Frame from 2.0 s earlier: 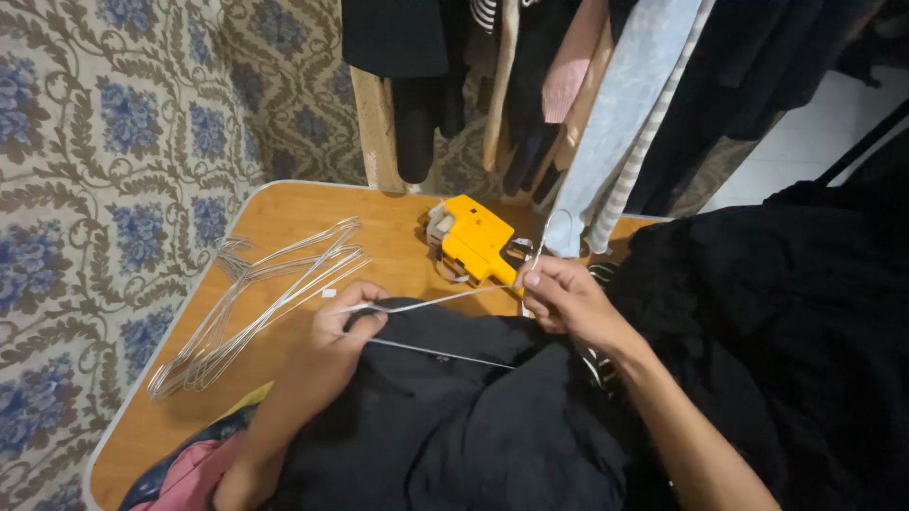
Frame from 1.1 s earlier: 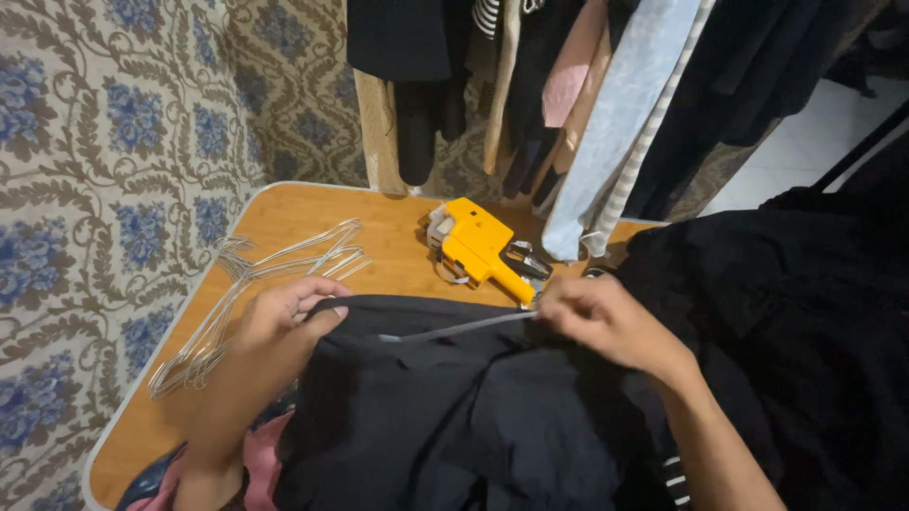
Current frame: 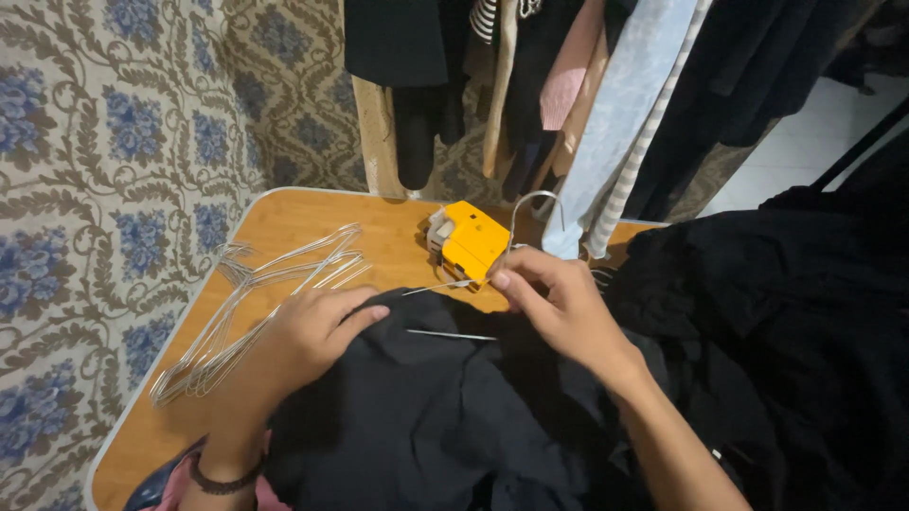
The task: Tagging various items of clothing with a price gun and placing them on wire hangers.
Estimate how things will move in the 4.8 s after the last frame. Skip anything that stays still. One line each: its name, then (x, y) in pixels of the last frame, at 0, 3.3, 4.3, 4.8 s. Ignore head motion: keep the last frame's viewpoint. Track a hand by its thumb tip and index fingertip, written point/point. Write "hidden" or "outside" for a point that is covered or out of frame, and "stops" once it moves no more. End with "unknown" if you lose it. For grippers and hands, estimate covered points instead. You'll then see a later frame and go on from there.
black button-up shirt: (440, 405) (393, 452) (373, 471) (365, 478)
wire hanger: (469, 298) (409, 381) hidden hidden
left hand: (376, 327)/(372, 299) outside/(122, 472) unknown
right hand: (498, 279)/(495, 282) (528, 382)/(514, 368) unknown

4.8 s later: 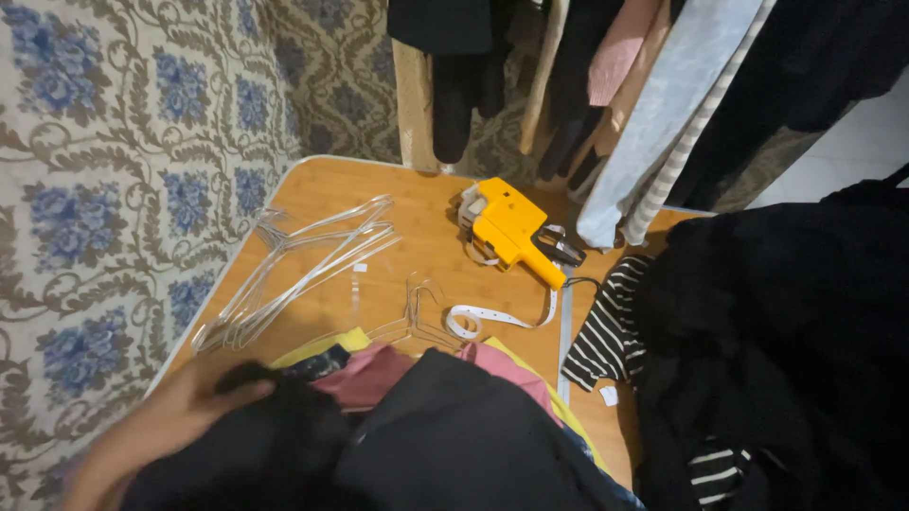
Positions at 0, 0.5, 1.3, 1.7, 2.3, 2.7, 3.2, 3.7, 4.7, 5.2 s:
black button-up shirt: (384, 447) (412, 440) (394, 450) (397, 449) (408, 436) (422, 436) (427, 440) (418, 436) (406, 466) (426, 445)
wire hanger: hidden (398, 355) (424, 349) (432, 362) (446, 355) (444, 350) (449, 350) (457, 348) (466, 383) (471, 342)
left hand: (262, 391)/(262, 383) (320, 371)/(323, 360) (343, 382)/(344, 355) (400, 357)/(394, 357) (410, 324)/(407, 320) (420, 377)/(417, 331) (414, 376)/(409, 339) (378, 373)/(361, 332) (376, 423)/(377, 376) (409, 442)/(430, 397)

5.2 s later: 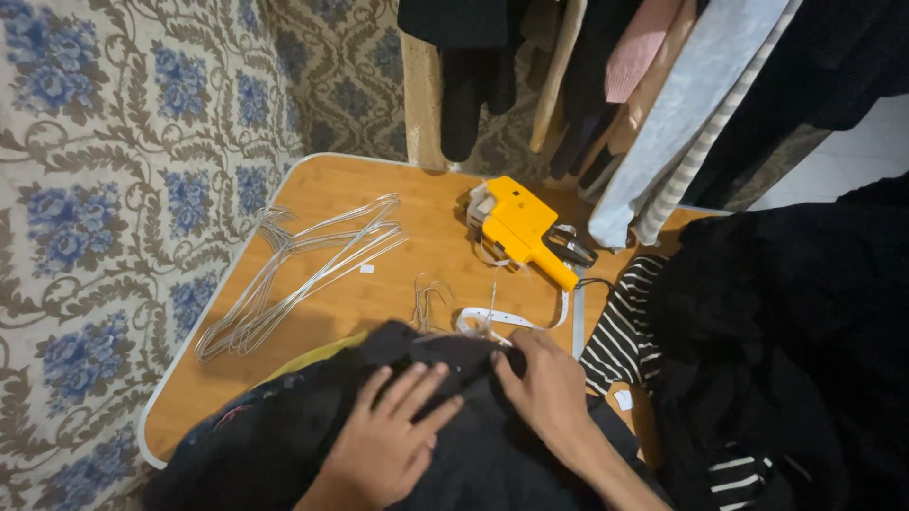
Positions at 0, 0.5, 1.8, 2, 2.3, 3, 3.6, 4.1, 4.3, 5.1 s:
black button-up shirt: (440, 440) (407, 419) (407, 429) (407, 426) (412, 421) (415, 412) (437, 424) (432, 421) (435, 420) (440, 416)
wire hanger: (486, 338) (471, 326) (464, 330) (462, 323) (463, 324) (475, 322) (484, 324) (478, 329) (482, 328) (476, 324)
left hand: (424, 437)/(445, 392) (444, 465)/(450, 450) (469, 478)/(475, 456) (474, 487)/(475, 472) (493, 506)/(485, 500) (476, 502)/(481, 485) (457, 316)/(454, 313) (454, 322)/(450, 306) (445, 333)/(439, 313) (432, 334)/(419, 328)
right hand: (495, 361)/(510, 354) (489, 328)/(508, 327) (487, 319)/(483, 308) (480, 309)/(479, 304) (477, 308)/(477, 304) (489, 312)/(486, 306) (497, 321)/(498, 307) (493, 339)/(503, 335) (497, 342)/(504, 336) (497, 329)/(508, 325)

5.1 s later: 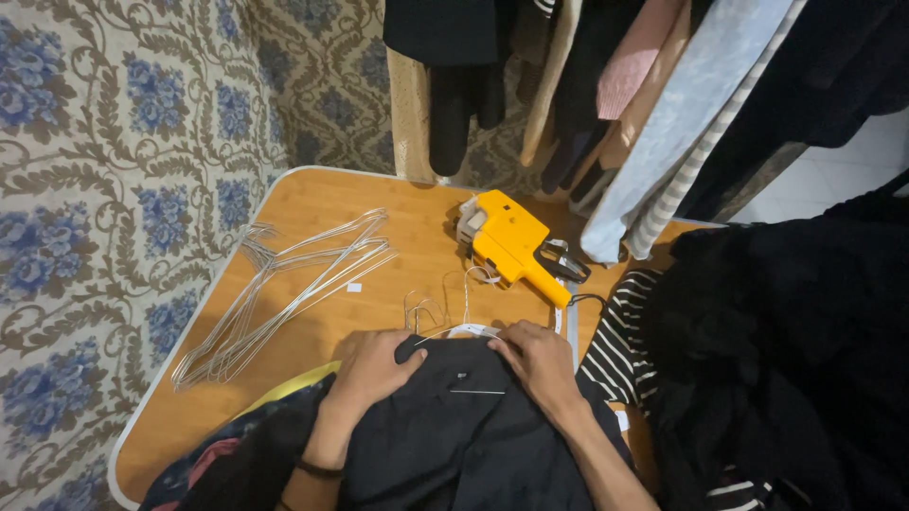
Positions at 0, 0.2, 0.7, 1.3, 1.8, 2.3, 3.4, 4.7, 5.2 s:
black button-up shirt: (433, 437) (436, 432) (439, 433) (441, 430) (434, 430) (435, 426) (459, 424) stops
yellow price gun: (508, 238) (508, 238) (508, 240) (523, 227) (609, 171) (800, 145) (708, 177) (648, 201) (636, 207)
white label backing strip: (476, 329) (476, 329) (476, 329) (489, 330) (534, 329) (570, 318) (695, 263) hidden (509, 332)
left hand: (424, 352)/(411, 345) (419, 343)/(408, 331) (419, 344)/(407, 338) (419, 341)/(408, 335) (416, 342)/(405, 340) (414, 344)/(404, 338) (616, 314)/(620, 304) (555, 296)/(552, 303) (492, 241)/(501, 241)
right hand: (491, 345)/(501, 341) (494, 344)/(504, 339) (533, 298)/(543, 263) (535, 267)/(560, 246) (620, 258)/(621, 250) (767, 287)/(683, 242) (691, 330)/(647, 293) (655, 337)/(606, 295) (664, 335)/(611, 298)

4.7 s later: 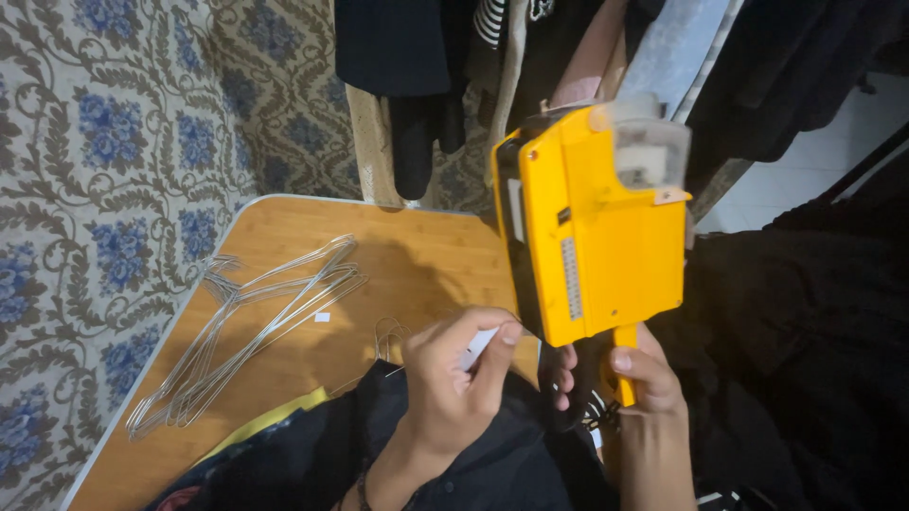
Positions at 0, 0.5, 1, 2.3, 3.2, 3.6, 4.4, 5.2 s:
yellow price gun: (596, 227) (587, 231) (676, 215) (676, 215) (653, 217) (612, 228) (531, 321) (590, 310)
white label backing strip: (479, 345) (437, 378) (435, 387) (546, 347) (559, 417) stops
left hand: (514, 323)/(512, 329) (458, 266)/(468, 265) (462, 305)/(456, 275) (529, 334)/(536, 312) (448, 300)/(449, 296) (463, 297)/(466, 241) (441, 333)/(429, 235) (442, 299)/(444, 244)
right hand: (618, 356)/(572, 315) (629, 353)/(579, 316) (690, 342)/(641, 296) (692, 344)/(644, 295) (660, 337)/(618, 298) (607, 338)/(578, 297) (570, 353)/(583, 311) (578, 366)/(583, 318)

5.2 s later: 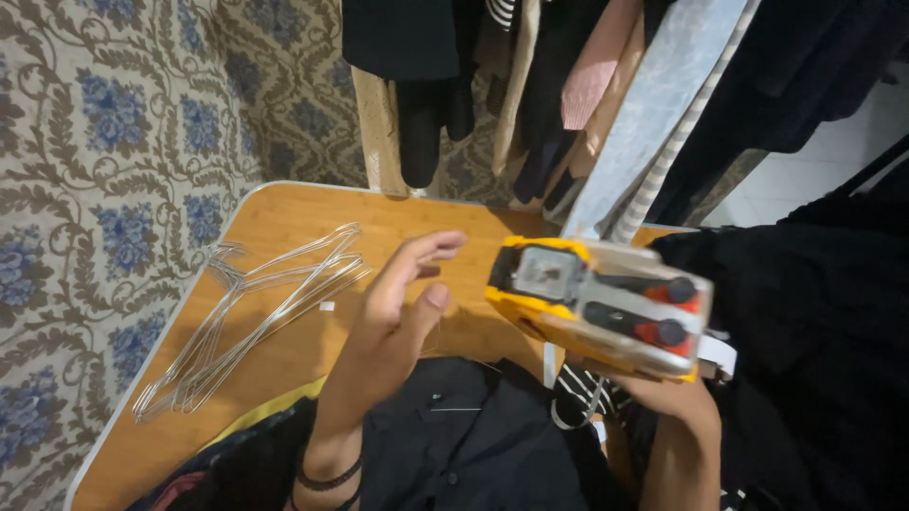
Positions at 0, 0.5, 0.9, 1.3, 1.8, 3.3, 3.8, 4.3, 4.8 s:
yellow price gun: (599, 305) (565, 292) (559, 289) (585, 311) (583, 314) (524, 293) (522, 299) (520, 306) (526, 294)
small white price sticker: hidden hidden hidden (497, 262) (499, 264) (471, 242) (479, 257) (496, 268) (469, 301)
left hand: (454, 294)/(456, 238) (459, 280)/(487, 255) (460, 275)/(487, 250) (489, 299)/(505, 259) (491, 304)/(497, 258) (465, 295)/(469, 237) (471, 307)/(480, 252) (482, 316)/(495, 263) (476, 364)/(467, 301)
right hand: (586, 362)/(592, 313) (541, 340)/(556, 293) (557, 335)/(569, 321) (545, 324)/(561, 296) (581, 344)/(591, 321) (556, 334)/(579, 292) (558, 342)/(573, 314) (560, 344)/(573, 311) (498, 314)/(488, 310)

